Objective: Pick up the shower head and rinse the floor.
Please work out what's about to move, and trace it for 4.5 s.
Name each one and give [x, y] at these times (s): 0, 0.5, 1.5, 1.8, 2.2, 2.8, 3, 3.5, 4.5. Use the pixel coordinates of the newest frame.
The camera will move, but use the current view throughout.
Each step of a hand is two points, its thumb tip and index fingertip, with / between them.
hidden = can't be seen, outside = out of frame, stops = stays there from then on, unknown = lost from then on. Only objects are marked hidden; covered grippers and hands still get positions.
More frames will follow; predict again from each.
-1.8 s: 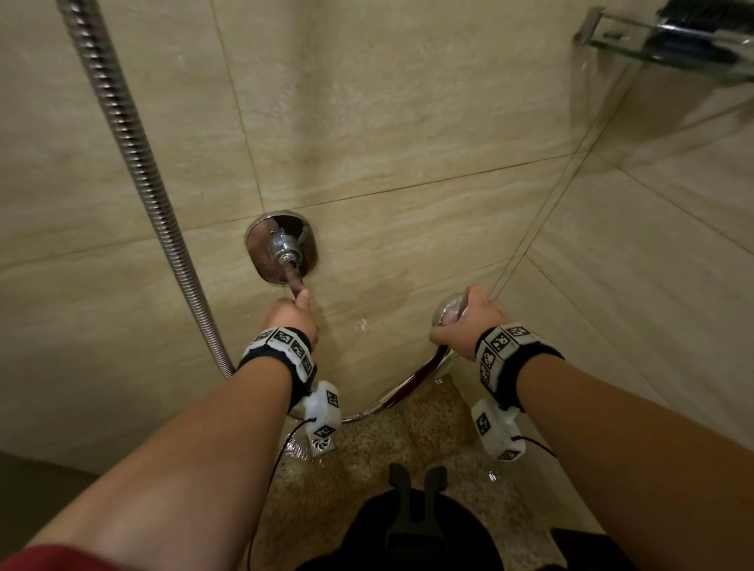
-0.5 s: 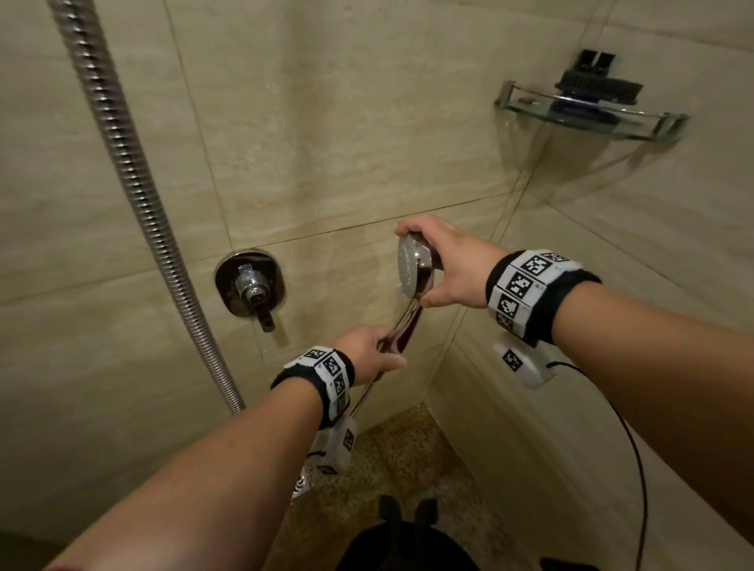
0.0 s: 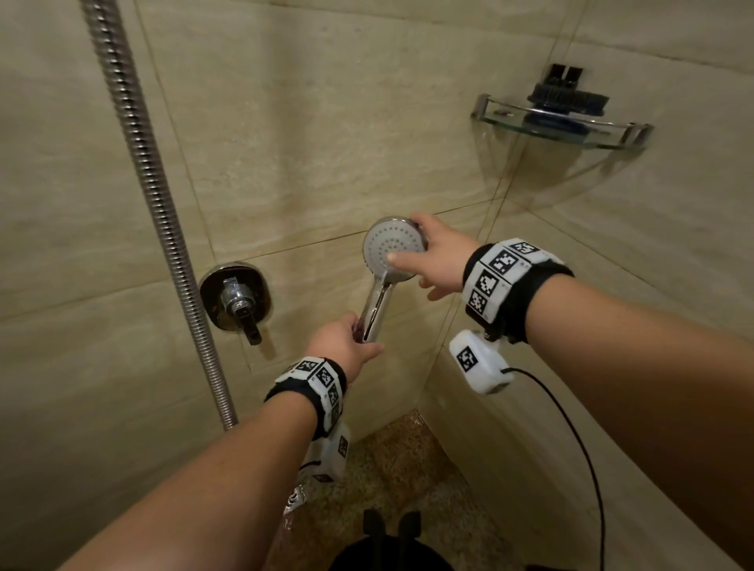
chrome handheld shower head with hose: [386, 274] [406, 268] [415, 152] [437, 74] [440, 10] outside outside hidden hidden
left hand: [381, 345]/[360, 338] [381, 327]/[363, 310] [402, 271]/[388, 255] [424, 219]/[417, 212] [445, 183]/[443, 179] outside outside outside outside
right hand: [387, 254]/[408, 218] [390, 219]/[418, 247] [395, 79]/[486, 46] outside outside outside unknown

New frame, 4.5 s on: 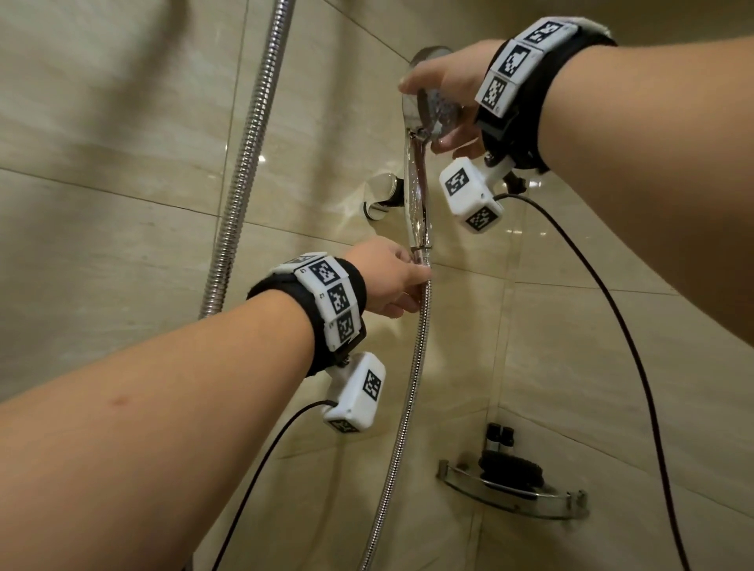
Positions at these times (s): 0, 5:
chrome handheld shower head with hose: [417, 137] [408, 67]
left hand: [431, 267]/[422, 280] [385, 222]/[389, 210]

